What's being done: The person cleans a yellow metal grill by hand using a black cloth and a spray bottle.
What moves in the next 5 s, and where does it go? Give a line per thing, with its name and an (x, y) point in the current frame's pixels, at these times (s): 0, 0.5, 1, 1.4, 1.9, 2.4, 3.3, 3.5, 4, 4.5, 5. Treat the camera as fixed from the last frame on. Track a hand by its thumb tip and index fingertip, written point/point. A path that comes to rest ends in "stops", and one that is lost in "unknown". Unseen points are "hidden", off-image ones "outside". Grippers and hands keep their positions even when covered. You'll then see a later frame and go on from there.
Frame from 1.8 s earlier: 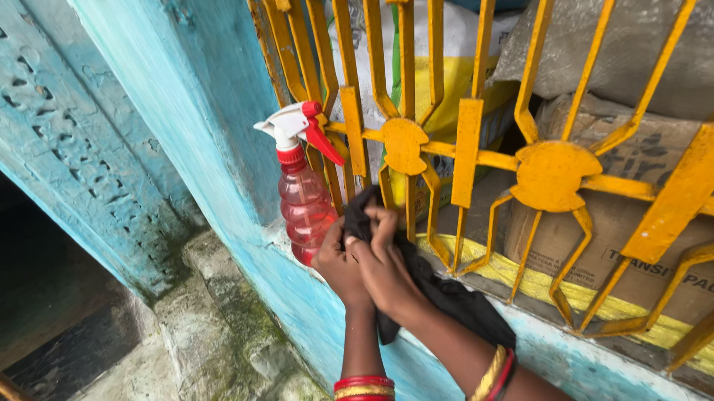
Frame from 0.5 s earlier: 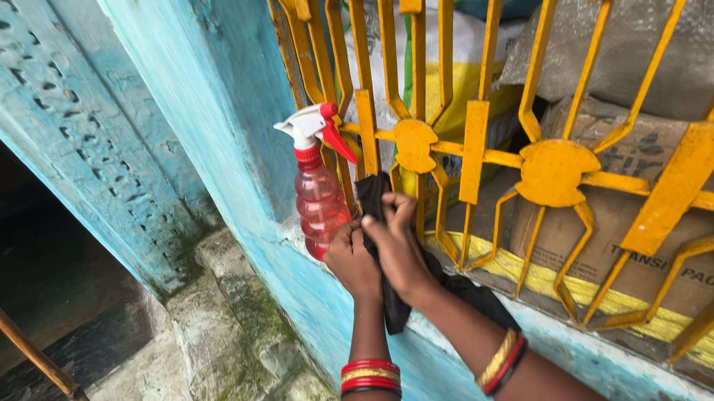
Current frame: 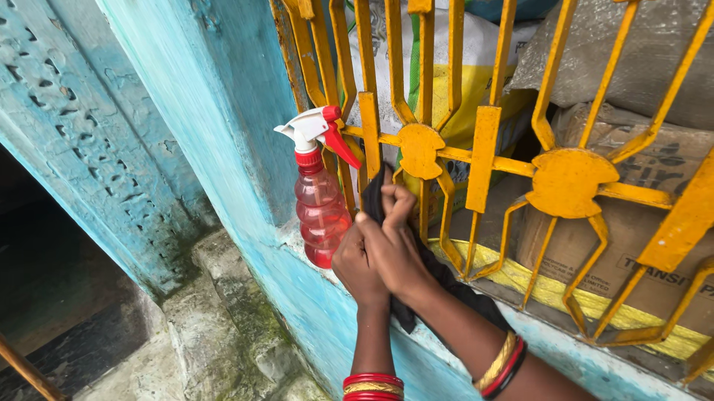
black cloth: (424, 267) (416, 268) (409, 267) (406, 276) (406, 272) (410, 272) (410, 284) (413, 290) (426, 312) (432, 299) (434, 292)
left hand: (369, 226)/(370, 232) (372, 226)/(370, 224) (380, 224)/(375, 225) (382, 225)/(375, 221) (383, 225)/(372, 217) (384, 227)/(370, 220) (379, 227)/(372, 233) (382, 230)/(374, 235) (380, 234)/(371, 236) (383, 254)/(375, 245) (375, 232)/(367, 226)
right hand: (363, 214)/(383, 190) (357, 200)/(376, 179) (355, 193)/(373, 169) (352, 192)/(370, 167) (348, 203)/(367, 168) (346, 211)/(362, 185) (351, 227)/(363, 202) (351, 207)/(367, 183) (362, 238)/(374, 222) (403, 232)/(403, 217) (441, 230)/(412, 192)

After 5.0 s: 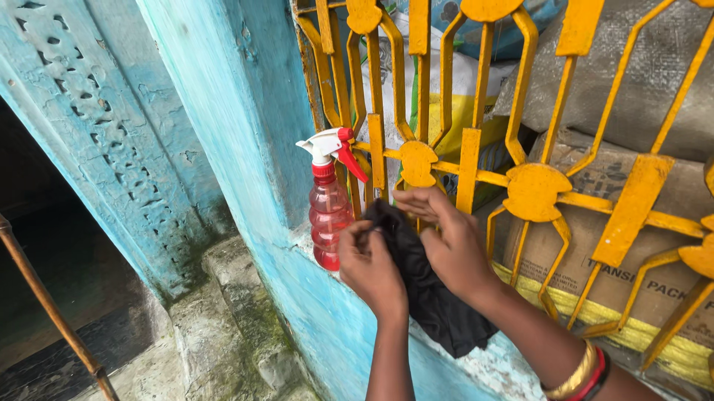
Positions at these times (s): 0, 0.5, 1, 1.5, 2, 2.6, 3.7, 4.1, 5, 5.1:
black cloth: (424, 284) (414, 282) (408, 252) (407, 252) (408, 251) (409, 258) (414, 254) (411, 260) (411, 285) (410, 280)
left hand: (375, 231)/(369, 226) (363, 183)/(356, 179) (364, 168)/(361, 163) (372, 169)/(365, 164) (370, 175)/(366, 169) (373, 183)/(371, 184) (370, 180)/(368, 176) (370, 196)/(373, 201) (381, 228)/(385, 230) (375, 224)/(379, 226)
right hand: (430, 229)/(406, 197) (431, 257)/(411, 217) (428, 251)/(414, 221) (428, 250)/(417, 222) (426, 251)/(414, 219) (428, 250)/(415, 213) stops

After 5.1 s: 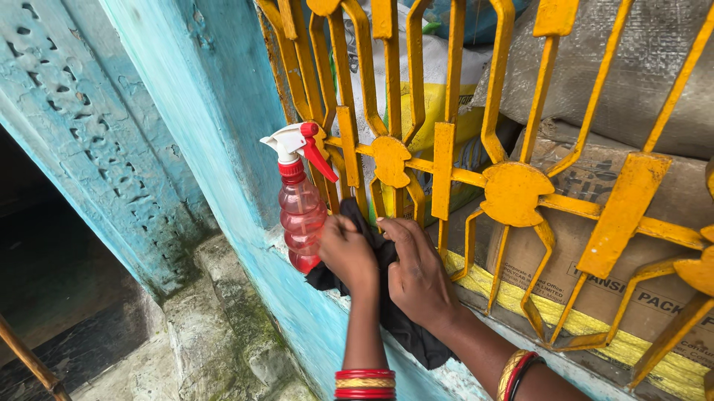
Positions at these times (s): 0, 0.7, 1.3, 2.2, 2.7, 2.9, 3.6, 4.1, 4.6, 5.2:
black cloth: (385, 287) (386, 284) (384, 283) (386, 302) (391, 300) (388, 289) (387, 311) (378, 289) (385, 285) (388, 287)
left hand: (348, 226)/(352, 229) (352, 210)/(355, 216) (337, 218)/(340, 217) (365, 231)/(364, 234) (339, 202)/(345, 202) (343, 190)/(350, 190) (367, 238)/(368, 242) (343, 244)/(335, 252) (350, 221)/(347, 199) (361, 190)/(362, 179)
right hand: (403, 262)/(382, 220) (402, 261)/(382, 218) (404, 264)/(380, 222) (399, 265)/(377, 225) (402, 265)/(379, 221) (402, 266)/(379, 219) (399, 269)/(377, 229) (407, 266)/(387, 221) (396, 249)/(393, 223) (405, 256)/(391, 217)

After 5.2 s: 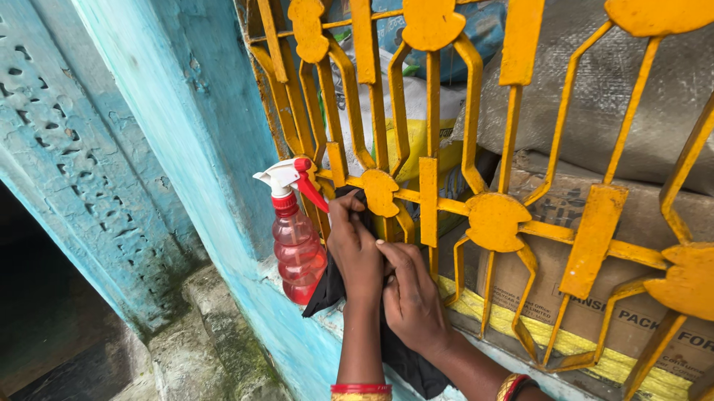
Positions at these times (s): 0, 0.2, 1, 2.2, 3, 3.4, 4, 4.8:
black cloth: (382, 310) (377, 305) (384, 288) (436, 307) (528, 317) (560, 355) outside outside
left hand: (353, 217)/(354, 206) (361, 221)/(365, 208) (403, 232)/(415, 212) (468, 241)/(451, 210) (643, 248)/(678, 207) (647, 273)/(674, 242) outside outside
right hand: (398, 279)/(383, 242) (397, 283)/(383, 244) (414, 282)/(425, 249) (597, 372)/(617, 318) outside outside outside outside

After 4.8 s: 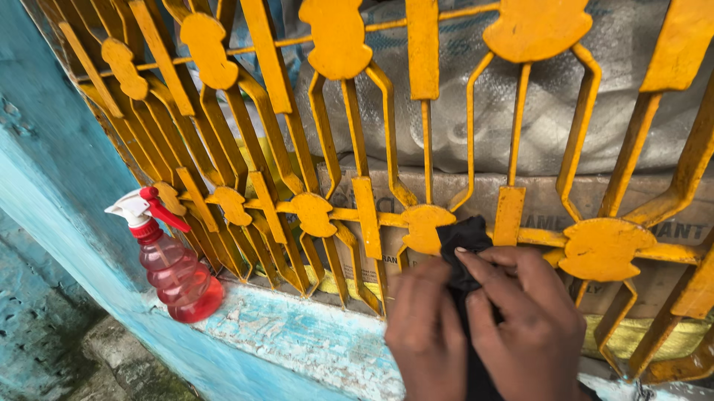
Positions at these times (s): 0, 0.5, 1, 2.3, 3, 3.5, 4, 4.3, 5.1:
black cloth: (469, 301) (455, 286) (557, 273) (484, 292) (449, 271) (474, 271) (489, 270) (485, 298) (444, 289)
left hand: (436, 283)/(442, 259) (403, 247)/(401, 230) (513, 263)/(505, 221) (456, 279)/(441, 255) (401, 213)/(397, 182) (410, 212)/(395, 234) (428, 231)/(412, 237) (420, 233)/(398, 249) (424, 217)/(405, 230)
right hand: (477, 289)/(462, 248) (485, 275)/(467, 227) (596, 295)/(607, 231) (486, 319)/(468, 262) (462, 286)/(446, 242) (426, 263)/(411, 186) (430, 282)/(382, 212) (430, 266)/(378, 187) (437, 241)/(380, 175)

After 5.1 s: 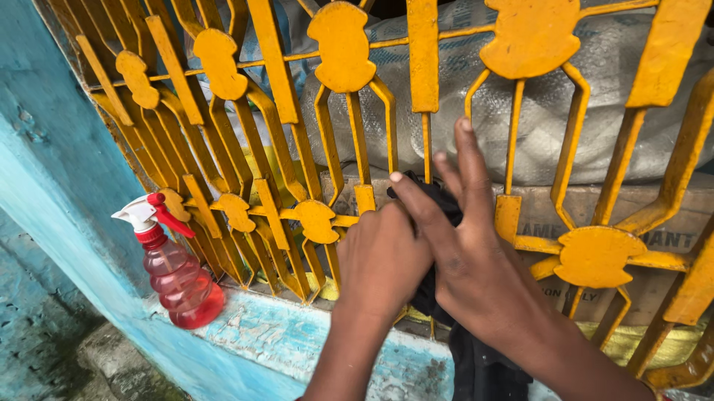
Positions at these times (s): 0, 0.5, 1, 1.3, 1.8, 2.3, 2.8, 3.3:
black cloth: (446, 290) (450, 291) (457, 287) (462, 278) (450, 283) (451, 280) (450, 249) (452, 267)
left hand: (426, 221)/(407, 234) (413, 244)/(406, 251) (419, 222)/(411, 223) (427, 235)/(411, 235) (416, 228)/(413, 231) (422, 227)/(408, 243) (426, 241)/(404, 233) (419, 230)/(407, 207)
right hand: (439, 244)/(385, 180) (423, 251)/(372, 175) (430, 258)/(404, 199) (432, 262)/(369, 200) (428, 250)/(407, 190) (429, 248)/(386, 187) (431, 277)/(386, 222) (428, 251)/(395, 193)

